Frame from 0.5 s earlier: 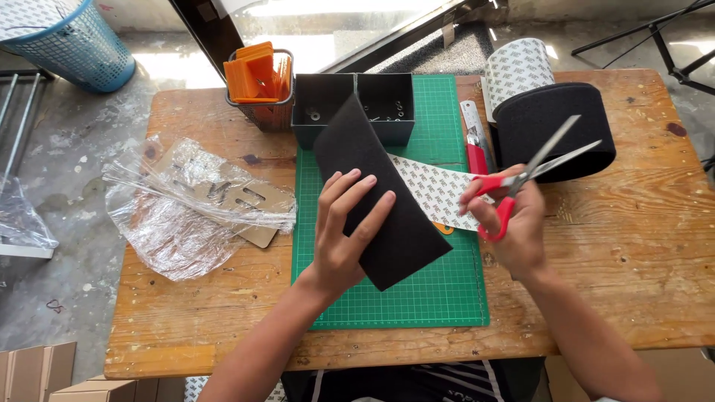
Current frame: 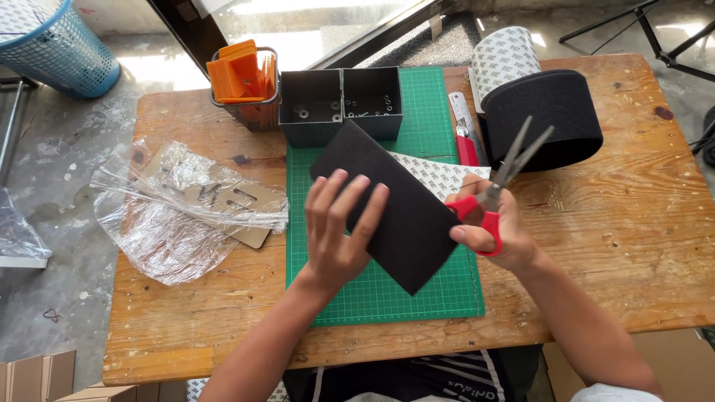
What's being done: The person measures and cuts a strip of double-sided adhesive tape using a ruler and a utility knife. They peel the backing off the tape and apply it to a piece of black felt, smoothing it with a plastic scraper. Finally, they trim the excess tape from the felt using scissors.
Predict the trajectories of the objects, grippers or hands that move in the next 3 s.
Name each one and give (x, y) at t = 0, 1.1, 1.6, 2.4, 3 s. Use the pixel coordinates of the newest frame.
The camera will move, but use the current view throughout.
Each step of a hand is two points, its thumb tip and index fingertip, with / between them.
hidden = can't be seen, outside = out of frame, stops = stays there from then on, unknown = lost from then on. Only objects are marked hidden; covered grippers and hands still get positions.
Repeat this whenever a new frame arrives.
black felt piece: (389, 208) (404, 202) (363, 171) (385, 212) (361, 195)
red-handled scissors: (493, 195) (508, 156) (498, 174) (503, 185) (485, 212)
left hand: (369, 208)/(387, 187) (371, 227)/(388, 209) (370, 226)/(375, 194) (373, 213)/(385, 186) (373, 202)/(379, 200)
right hand: (454, 235)/(462, 212) (473, 172)/(495, 161) (459, 195)/(477, 178) (463, 224)/(461, 196) (447, 214)/(484, 190)

